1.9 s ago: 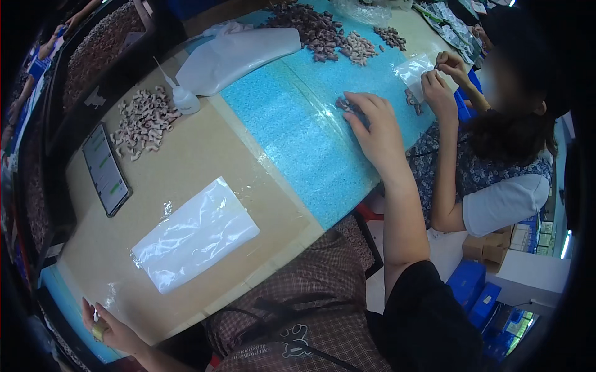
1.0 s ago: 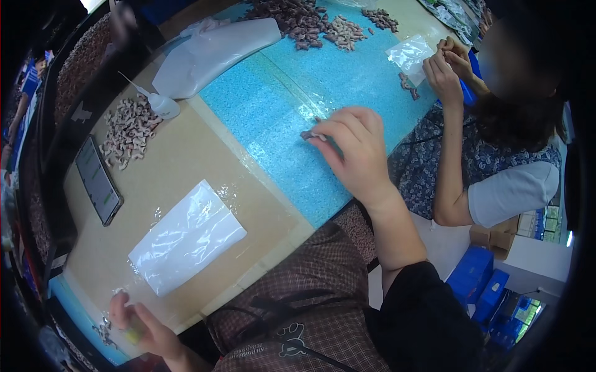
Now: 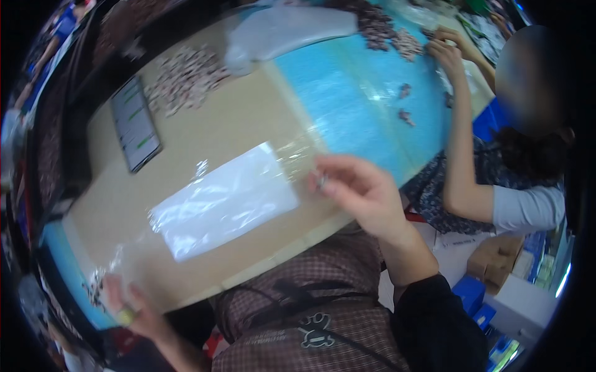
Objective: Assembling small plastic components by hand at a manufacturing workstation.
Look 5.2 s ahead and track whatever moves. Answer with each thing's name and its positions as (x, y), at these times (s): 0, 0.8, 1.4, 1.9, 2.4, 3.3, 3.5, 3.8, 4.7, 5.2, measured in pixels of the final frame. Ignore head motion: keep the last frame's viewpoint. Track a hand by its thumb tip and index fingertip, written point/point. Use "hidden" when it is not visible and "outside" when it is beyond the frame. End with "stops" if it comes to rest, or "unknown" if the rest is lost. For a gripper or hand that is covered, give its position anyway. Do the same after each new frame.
small purple plastic figure body: (320, 181) (215, 267) (160, 248) (67, 290) (190, 248) (215, 231) (223, 223) (224, 220) (212, 247) (220, 263)
small white plastic limb: hidden hidden hidden hidden (215, 106) (310, 151) (310, 152) (307, 156) (237, 252) (234, 263)
left hand: (131, 290)/(118, 281) (214, 277)/(195, 267) (160, 256)/(153, 244) (76, 288)/(73, 284) (184, 254)/(182, 239) (214, 242)/(206, 231) (217, 233)/(210, 223) (220, 231)/(214, 220) (209, 260)/(202, 241) (223, 278)/(211, 265)
right hand: (331, 186)/(321, 163) (244, 258)/(236, 251) (220, 115)/(207, 104) (231, 110)/(217, 101) (217, 105)/(210, 99) (314, 158)/(312, 147) (312, 160)/(311, 149) (311, 163)/(309, 153) (246, 257)/(239, 244) (241, 262)/(230, 255)

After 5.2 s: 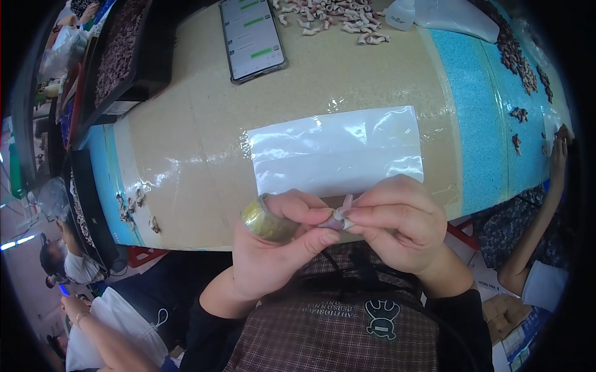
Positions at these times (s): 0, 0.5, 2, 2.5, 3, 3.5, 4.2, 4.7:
small purple plastic figure body: (336, 220) (292, 208) hidden hidden hidden hidden hidden hidden
small white plastic limb: (348, 224) (308, 207) hidden hidden hidden hidden hidden hidden
small purple plastic figure body: hidden hidden hidden (401, 195) (341, 237) (302, 187) (337, 177) (336, 172)
small white plastic limb: hidden hidden hidden hidden hidden (372, 38) (441, 129) (440, 145)
left hand: (326, 238)/(322, 219) (276, 215)/(274, 201) (278, 160)/(289, 135) (370, 237)/(367, 186) (334, 246)/(337, 219) (294, 196)/(294, 176) (325, 188)/(324, 174) (320, 181)/(323, 170)
right hand: (352, 224)/(353, 215) (362, 228)/(379, 183) (515, 151)/(522, 133) (410, 205)/(400, 168) (359, 237)/(361, 194) (401, 50)/(388, 38) (443, 138)/(440, 126) (446, 153)/(444, 141)

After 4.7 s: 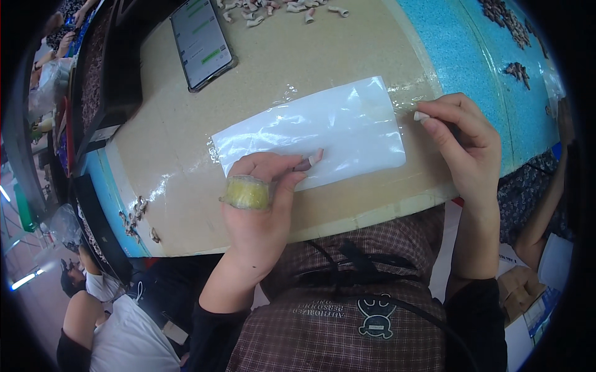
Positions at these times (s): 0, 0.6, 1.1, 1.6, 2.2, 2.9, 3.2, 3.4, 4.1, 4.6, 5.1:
small purple plastic figure body: (306, 163) (292, 189) (289, 172) (311, 159) (304, 190) (288, 217) (306, 217) (308, 223) hidden hidden hidden
small white plastic limb: (420, 116) (340, 199) (363, 160) (398, 145) (325, 195) (308, 221) (324, 218) (318, 231) hidden hidden hidden
left hand: (292, 175)/(291, 163) (283, 201)/(278, 177) (286, 188)/(278, 169) (291, 170)/(292, 157) (296, 204)/(288, 179) (277, 230)/(273, 208) (292, 234)/(292, 215) (296, 245)/(291, 226) (132, 216)/(123, 213) (288, 27)/(264, 20) (270, 48)/(272, 41)
right hand: (428, 124)/(424, 110) (352, 208)/(347, 192) (368, 173)/(365, 156) (400, 158)/(402, 142) (339, 204)/(331, 190) (316, 221)/(310, 211) (325, 222)/(318, 211) (320, 222)/(314, 216) (462, 84)/(457, 70) (415, 66)/(421, 47) (424, 57)/(436, 35)

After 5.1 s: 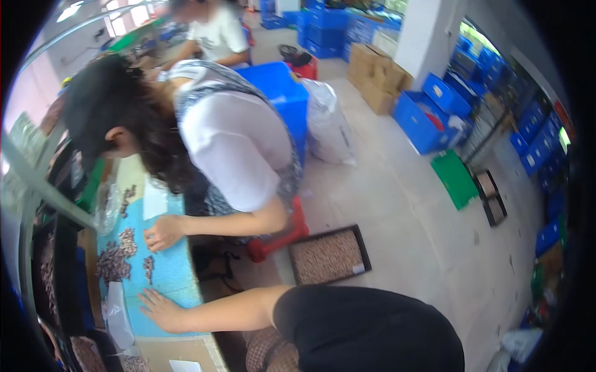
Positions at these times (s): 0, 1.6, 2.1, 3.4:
small purple plastic figure body: hidden (164, 347) outside outside
small white plastic limb: (142, 345) (142, 345) (139, 343) (169, 328)
left hand: outside/(153, 371) (182, 363)/(171, 356) outside outside
right hand: (156, 317)/(145, 307) (162, 338)/(158, 341) (149, 340)/(140, 347) (168, 331)/(163, 331)

